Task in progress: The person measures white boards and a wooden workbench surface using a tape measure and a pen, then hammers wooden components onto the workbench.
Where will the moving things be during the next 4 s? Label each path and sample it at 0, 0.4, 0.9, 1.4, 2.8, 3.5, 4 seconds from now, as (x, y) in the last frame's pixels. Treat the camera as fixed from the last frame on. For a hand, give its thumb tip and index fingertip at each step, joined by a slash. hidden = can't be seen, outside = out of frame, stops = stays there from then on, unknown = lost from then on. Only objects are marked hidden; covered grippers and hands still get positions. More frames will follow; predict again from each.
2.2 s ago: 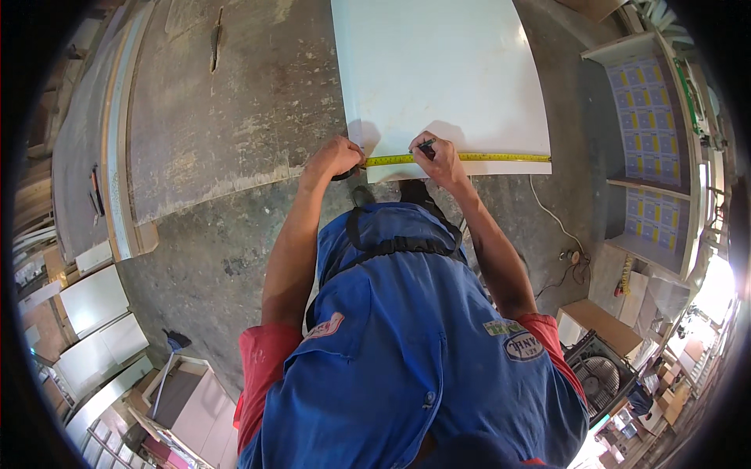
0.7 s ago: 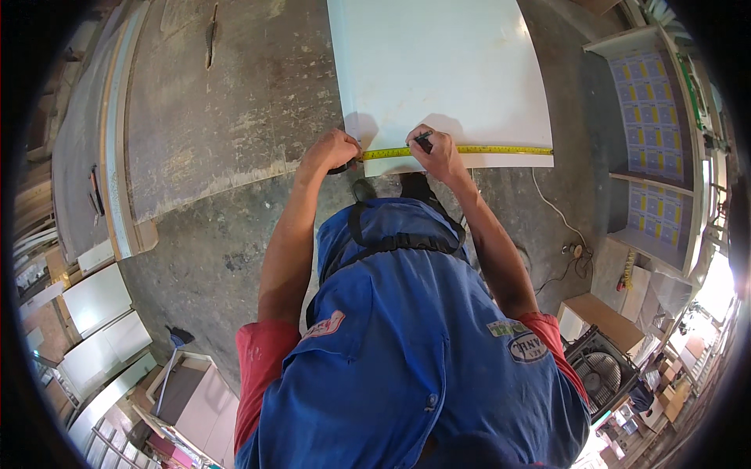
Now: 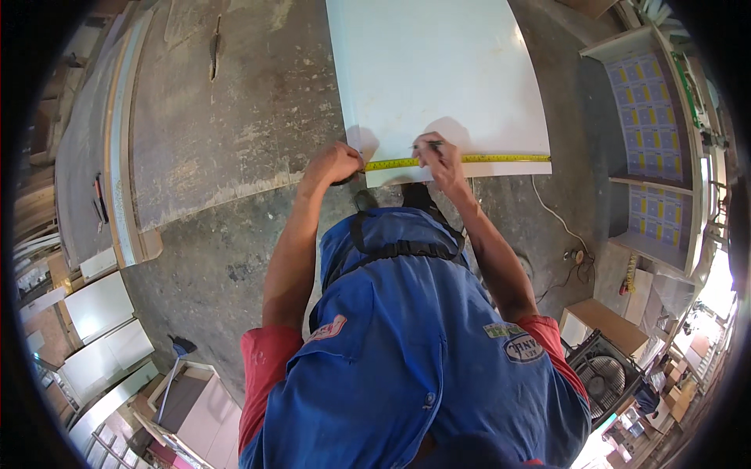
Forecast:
black tape measure with yellow blade: (344, 177) (336, 180) (212, 253) (222, 236) (379, 137) (323, 207) (266, 272)
dark pen: (432, 145) (508, 160) hidden hidden (434, 121) (416, 169) (329, 207)
left hand: (359, 162)/(358, 164) (348, 176)/(348, 180) (184, 234)/(181, 227) (205, 210)/(204, 202) (363, 108)/(376, 107) (347, 170)/(366, 166) (313, 210)/(320, 202)
right hand: (421, 150)/(417, 148) (503, 158)/(491, 150) (341, 183)/(334, 174) (547, 160)/(547, 161) (425, 122)/(422, 111) (432, 172)/(434, 161) (338, 221)/(336, 198)

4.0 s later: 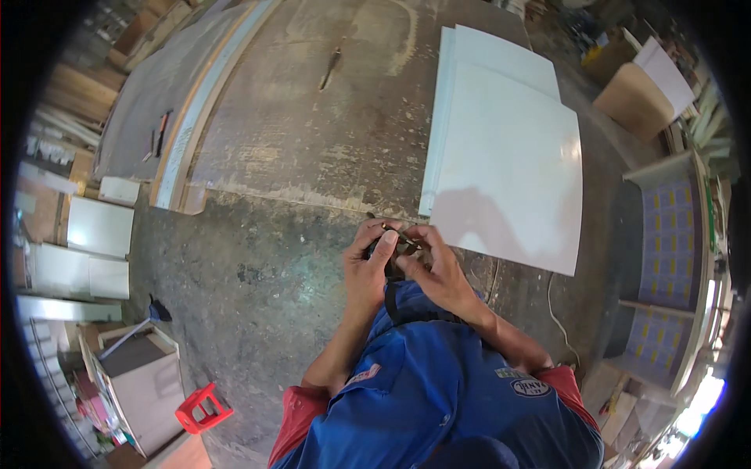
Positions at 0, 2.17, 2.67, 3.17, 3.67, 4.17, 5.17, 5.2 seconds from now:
black tape measure with yellow blade: (383, 247) (354, 128) stops
orange and black claw hammer: (162, 132) (162, 132) (162, 132) (162, 132) (161, 130) (168, 116) (179, 212) (178, 212)
long pale blue wooden guide fence with crosspiece: (205, 94) (205, 94) (222, 106) (212, 110) (193, 100) (179, 95) (213, 119) (213, 118)
right hand: (408, 251)/(414, 232) (341, 136)/(355, 134) (227, 193)/(236, 198) (197, 187)/(207, 190) (163, 171)/(173, 173) (130, 166)/(142, 151) (192, 217)/(194, 217) (191, 215)/(193, 215)

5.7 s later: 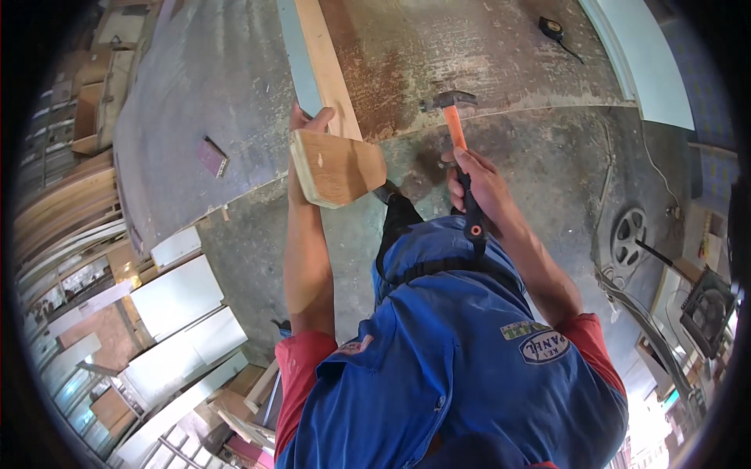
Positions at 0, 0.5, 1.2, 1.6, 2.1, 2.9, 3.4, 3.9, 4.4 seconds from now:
orange and black claw hammer: (461, 158) (408, 102) (352, 73) (356, 72) outside outside (558, 85) (583, 163) (551, 102)
long pale blue wooden guide fence with crosspiece: (315, 59) (306, 26) (307, 40) (311, 52) (304, 45) (296, 49) (310, 29) (379, 42) (335, 60)
left hand: (330, 107)/(320, 88) (334, 109)/(323, 86) (335, 132)/(318, 107) (337, 148)/(320, 126) (333, 143)/(292, 122) (334, 148)/(294, 127) (353, 105)/(314, 78) (351, 170)/(345, 168) (320, 193)/(323, 191)
right hand: (459, 145)/(444, 157) (406, 90)/(394, 102) (345, 61)/(340, 80) (354, 59)/(349, 76) outside outside (543, 89)/(544, 86) (573, 158)/(573, 159) (540, 104)/(540, 101)

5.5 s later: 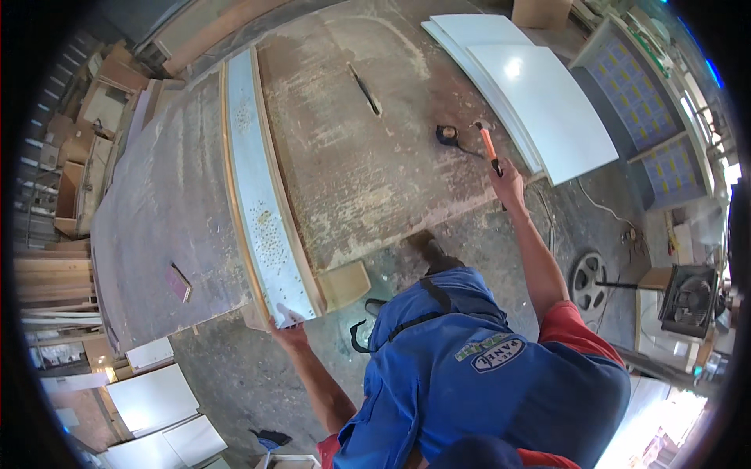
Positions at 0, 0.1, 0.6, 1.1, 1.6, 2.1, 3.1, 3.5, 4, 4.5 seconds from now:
black tape measure with yellow blade: (447, 135) (447, 135) (447, 132) (445, 138) (424, 152) (427, 122) (423, 87) (424, 88) (417, 89) (418, 89)
orange and black claw hammer: (492, 154) (488, 140) (489, 127) stops
long pale blue wooden guide fence with crosspiece: (255, 188) (249, 191) (249, 197) (251, 212) (233, 207) (233, 207) (224, 209) (229, 209) (232, 216) (227, 217)
left hand: (269, 312)/(278, 299) (276, 314)/(283, 304) (310, 301)/(294, 317) (301, 303)/(278, 328) (317, 245)/(299, 251) (321, 188)/(319, 180) (255, 268)/(241, 264) (275, 322)/(279, 322) (283, 325)/(286, 325) (274, 327)/(274, 318)
right hand: (493, 167)/(497, 161) (489, 152)/(493, 144) (450, 141)/(449, 119) (437, 142)/(436, 125) (421, 159)/(414, 144) (430, 136)/(417, 121) (425, 96)/(418, 85) (423, 96)/(416, 84) (414, 94)/(409, 85) (416, 93)/(411, 84)

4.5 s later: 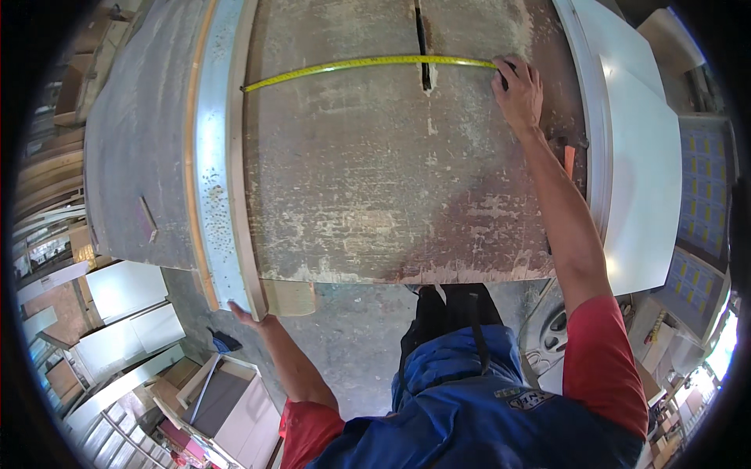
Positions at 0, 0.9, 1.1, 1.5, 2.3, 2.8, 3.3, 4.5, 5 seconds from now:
long pale blue wooden guide fence with crosspiece: (215, 135) (208, 157) (213, 156) (209, 151) (211, 152) (212, 155) (217, 159) (223, 158) (225, 159)
left hand: (232, 296)/(235, 280) (232, 308)/(229, 290) (232, 305)/(230, 287) (230, 309)/(227, 294) (230, 306)/(231, 285) (229, 308)/(231, 288) (227, 306)/(228, 291) (224, 305)/(226, 297) (224, 306)/(226, 298)

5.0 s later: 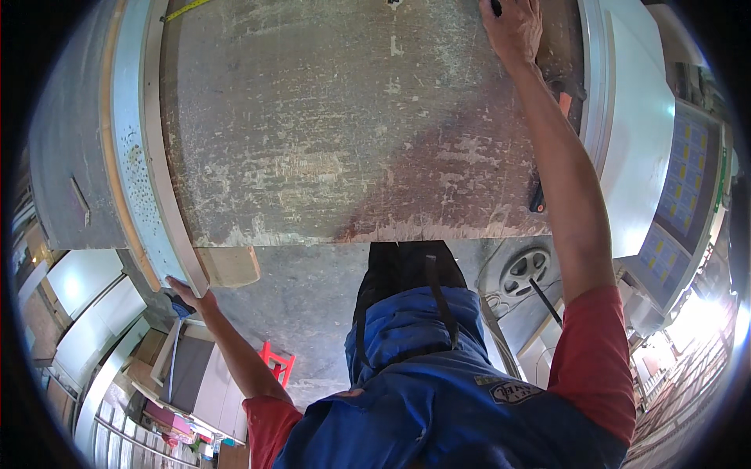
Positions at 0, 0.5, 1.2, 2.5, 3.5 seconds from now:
black tape measure with yellow blade: (495, 7) outside outside outside outside
long pale blue wooden guide fence with crosspiece: (131, 111) (114, 125) (98, 43) (98, 43) (90, 81)
left hand: (167, 278)/(169, 267) (166, 275)/(173, 266) (314, 343)/(302, 339) (333, 334)/(325, 329) (203, 280)/(202, 278)

